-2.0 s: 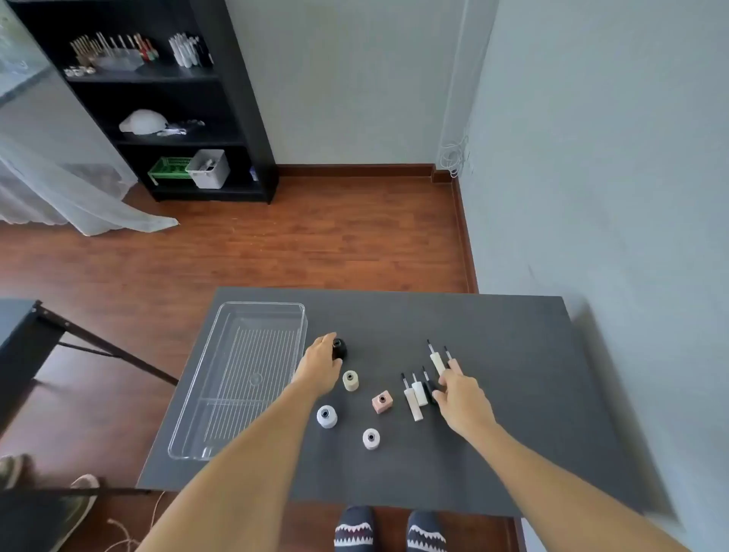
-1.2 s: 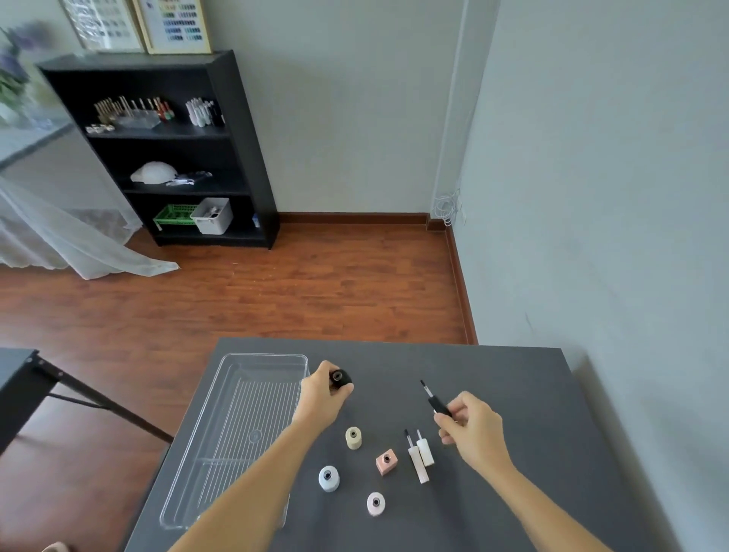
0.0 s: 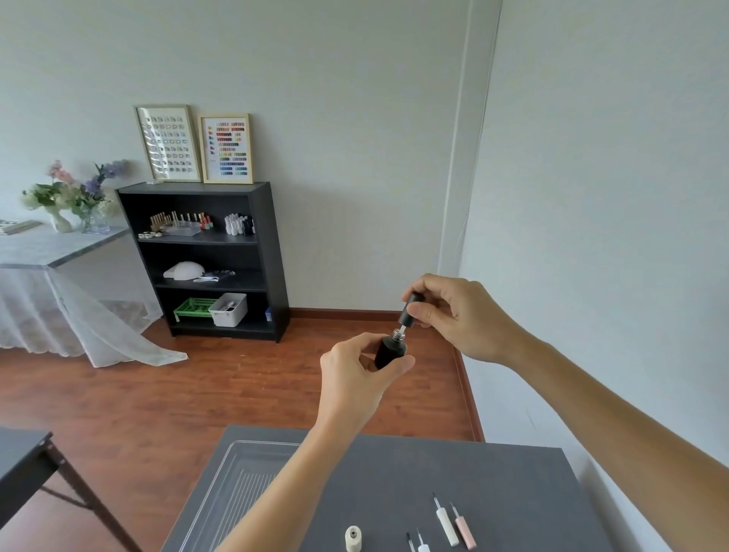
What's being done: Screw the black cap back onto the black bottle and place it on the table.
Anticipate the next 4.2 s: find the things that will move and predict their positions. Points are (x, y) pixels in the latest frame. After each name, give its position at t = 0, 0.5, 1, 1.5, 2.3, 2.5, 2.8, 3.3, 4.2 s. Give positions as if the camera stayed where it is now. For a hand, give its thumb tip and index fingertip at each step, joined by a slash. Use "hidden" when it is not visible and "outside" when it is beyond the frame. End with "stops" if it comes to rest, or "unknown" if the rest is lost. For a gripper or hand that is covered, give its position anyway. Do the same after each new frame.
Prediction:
black nail polish bottle: (391, 352) (405, 344) (415, 344) (419, 347) (431, 348) (432, 346) (442, 350) (437, 348) (448, 462)
black brush cap: (411, 308) (415, 314) (424, 314) (429, 319) (442, 322) (442, 317) (452, 323) (442, 317) (453, 439)
left hand: (414, 356)/(405, 346) (428, 345)/(418, 338) (437, 342)/(426, 338) (440, 348)/(431, 341) (453, 348)/(443, 344) (454, 346)/(444, 340) (463, 352)/(455, 347) (458, 346)/(450, 342) (434, 496)/(421, 455)
right hand: (409, 306)/(404, 306) (395, 312)/(408, 307) (393, 316)/(427, 311) (424, 320)/(420, 317) (411, 308)/(462, 314) (433, 318)/(419, 303) (423, 313)/(469, 323) (440, 320)/(447, 312) (444, 442)/(445, 437)

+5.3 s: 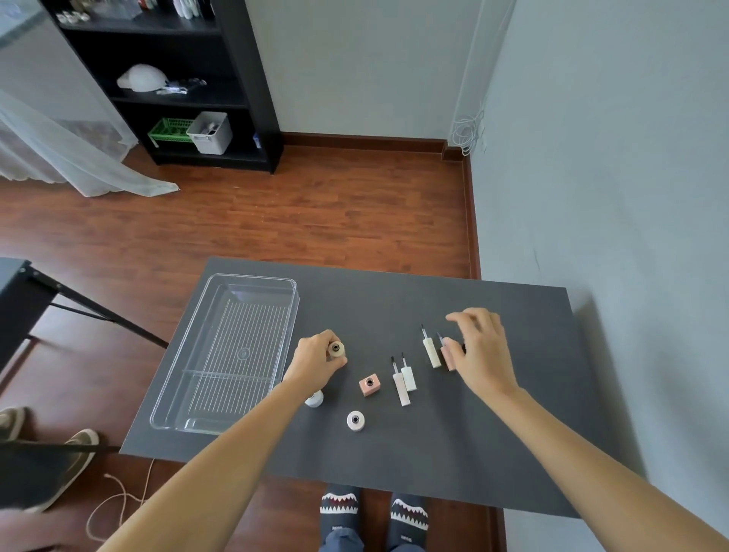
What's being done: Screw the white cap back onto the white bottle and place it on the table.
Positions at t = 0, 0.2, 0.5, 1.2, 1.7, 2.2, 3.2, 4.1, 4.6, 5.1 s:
cream-white nail polish bottle: (336, 349) (339, 345) (338, 346) (351, 253) (405, 128) (399, 109) (415, 106) (434, 121) (439, 130) (441, 128)
cream-white brush cap: (431, 351) (428, 342) (423, 343) (439, 238) (518, 2) outside (447, 48) (457, 54) (461, 60) (456, 67)
left hand: (339, 359)/(337, 354) (343, 356)/(340, 351) (346, 357)/(342, 349) (371, 264)/(364, 254) (437, 155)/(413, 144) (441, 134)/(415, 117) (458, 131)/(434, 118) (469, 138)/(445, 131) (472, 144)/(450, 140) (470, 143)/(451, 138)
right hand: (452, 342)/(452, 323) (428, 344)/(436, 341) (425, 347)/(437, 352) (433, 235)/(442, 245) (500, 16)/(493, 34) outside/(471, 0) (436, 36)/(429, 16) (429, 27)/(451, 12) (426, 48)/(462, 40) (436, 61)/(448, 41)

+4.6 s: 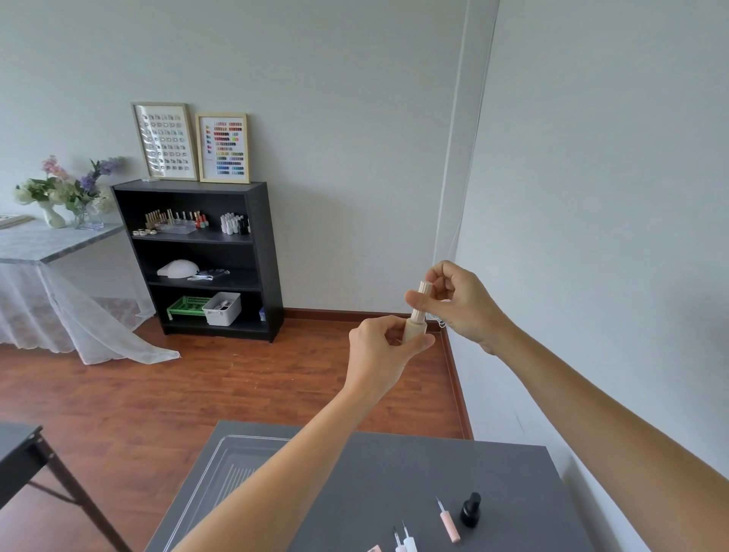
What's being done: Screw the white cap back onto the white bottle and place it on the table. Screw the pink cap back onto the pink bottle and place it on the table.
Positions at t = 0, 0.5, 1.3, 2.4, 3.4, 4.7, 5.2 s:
cream-white nail polish bottle: (413, 331) (414, 330) (407, 366) (409, 493) stops
cream-white brush cap: (420, 300) (419, 300) (409, 339) (413, 475) stops
pale pink brush cap: (400, 546) (400, 546) (400, 546) (400, 546) (393, 540) (431, 490) (427, 489)
square pink bottle: (375, 549) (375, 549) (375, 549) (368, 545) (363, 522) (370, 522) (363, 528)
left hand: (433, 335)/(421, 332) (432, 334)/(421, 331) (421, 370)/(413, 367) outside (366, 542)/(358, 544) (371, 543)/(367, 538) (366, 545)/(362, 531)
right hand: (404, 295)/(420, 289) (409, 297)/(414, 288) (405, 333)/(406, 328) (414, 481)/(412, 477) outside (444, 515)/(440, 514) (442, 514)/(437, 511)

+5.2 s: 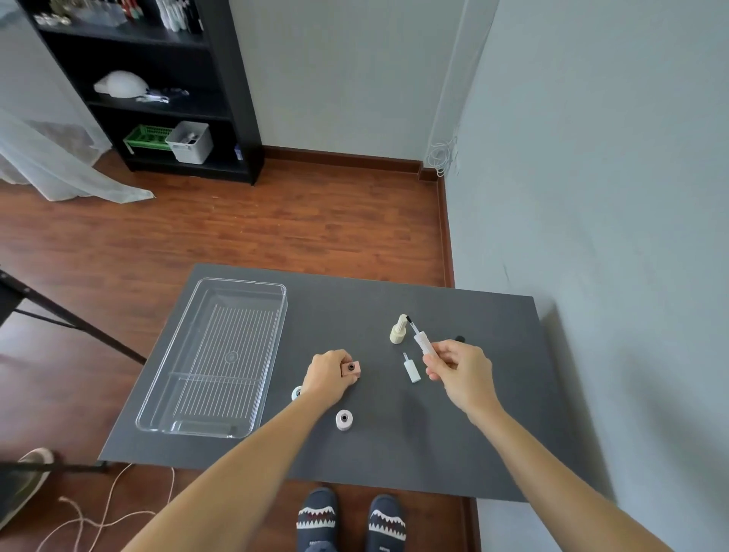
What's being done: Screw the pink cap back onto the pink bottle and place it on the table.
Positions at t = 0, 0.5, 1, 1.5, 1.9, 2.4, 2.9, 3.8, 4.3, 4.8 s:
round pale pink bottle: (344, 420) (345, 419) (379, 279) (431, 147) (437, 135) (440, 135) (446, 135) (451, 154) (449, 164) (443, 188)
pale pink brush cap: (425, 345) (414, 338) (460, 233) (495, 34) (486, 31) (464, 70) (473, 72) (479, 95) (476, 105) (463, 143)
left hand: (353, 374)/(349, 363) (341, 435)/(350, 411) (396, 290)/(386, 284) (458, 158)/(439, 152) (469, 142)/(445, 137) (472, 141)/(450, 139) (480, 141)/(458, 140) (483, 162)/(458, 159) (479, 172)/(462, 167) (464, 194)/(454, 189)
right hand: (430, 356)/(425, 354) (420, 342)/(412, 348) (467, 220)/(454, 237) (498, 13)/(487, 32) (481, 11)/(477, 29) (442, 61)/(457, 42) (448, 53)/(452, 31) (448, 87)/(482, 90) (460, 100)/(464, 80) (449, 127)/(451, 119)

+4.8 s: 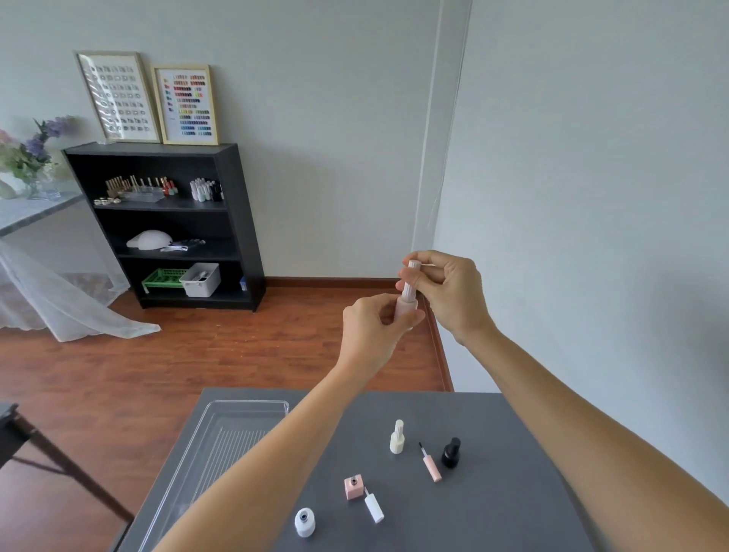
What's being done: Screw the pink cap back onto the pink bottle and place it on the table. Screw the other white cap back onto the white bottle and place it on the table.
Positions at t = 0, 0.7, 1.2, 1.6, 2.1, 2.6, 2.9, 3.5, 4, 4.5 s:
round pale pink bottle: (406, 308) (440, 469) (459, 494) stops
pale pink brush cap: (411, 280) (446, 446) (468, 479) stops
white nail polish bottle: (304, 522) (304, 522) (304, 522) (304, 522) (307, 520) (312, 501) (340, 425) (381, 322) (394, 304) (403, 296)
white brush cap: (374, 508) (374, 508) (374, 508) (374, 508) (368, 507) (377, 488) (399, 414) (419, 272) (407, 273) (413, 267)
square pink bottle: (354, 487) (352, 483) (352, 480) (339, 470) stops
left hand: (420, 311)/(414, 308) (367, 476)/(367, 439) (346, 494)/(353, 486) (338, 485)/(339, 462) outside/(313, 508) (322, 517)/(317, 499) (356, 439)/(348, 427) (406, 333)/(392, 316) (419, 315)/(403, 304) (429, 303)/(412, 298)
right hand: (401, 270)/(402, 265) (444, 458)/(448, 462) (470, 486)/(464, 487) (466, 488)/(464, 478) (370, 499)/(381, 484) (377, 492)/(386, 494) (390, 412)/(395, 423) (411, 274)/(412, 273) (393, 279)/(398, 277) (412, 261)/(400, 254)

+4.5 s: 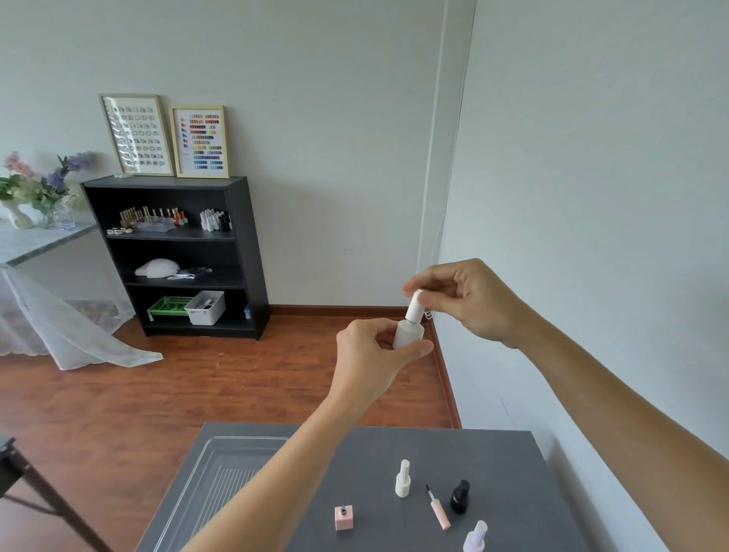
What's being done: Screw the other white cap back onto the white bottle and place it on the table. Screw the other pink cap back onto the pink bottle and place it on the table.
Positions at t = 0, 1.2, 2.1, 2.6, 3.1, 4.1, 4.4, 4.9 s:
white nail polish bottle: (408, 335) (449, 357) (400, 359) (400, 364) (389, 430) (385, 523) stops
white brush cap: (417, 305) (452, 328) (411, 330) (406, 336) (397, 402) (388, 508) stops
square pink bottle: (344, 518) (344, 518) (344, 518) (344, 518) (344, 518) (341, 510) (344, 499) (340, 459)
salmon pink brush cap: (440, 513) (440, 513) (440, 513) (440, 513) (440, 513) (440, 513) (437, 504) (433, 489)
left hand: (433, 341)/(416, 335) (471, 361)/(453, 360) (424, 367)/(408, 365) (421, 369)/(408, 369) (405, 458)/(396, 415) (344, 518)/(347, 512) (348, 508)/(348, 504) (348, 465)/(335, 468)
right hand: (416, 299)/(404, 291) (443, 328)/(459, 323) (391, 337)/(408, 327) (399, 332)/(398, 320) (390, 402)/(391, 396) (412, 526)/(397, 492) (428, 522)/(425, 501) (431, 491)/(433, 478)

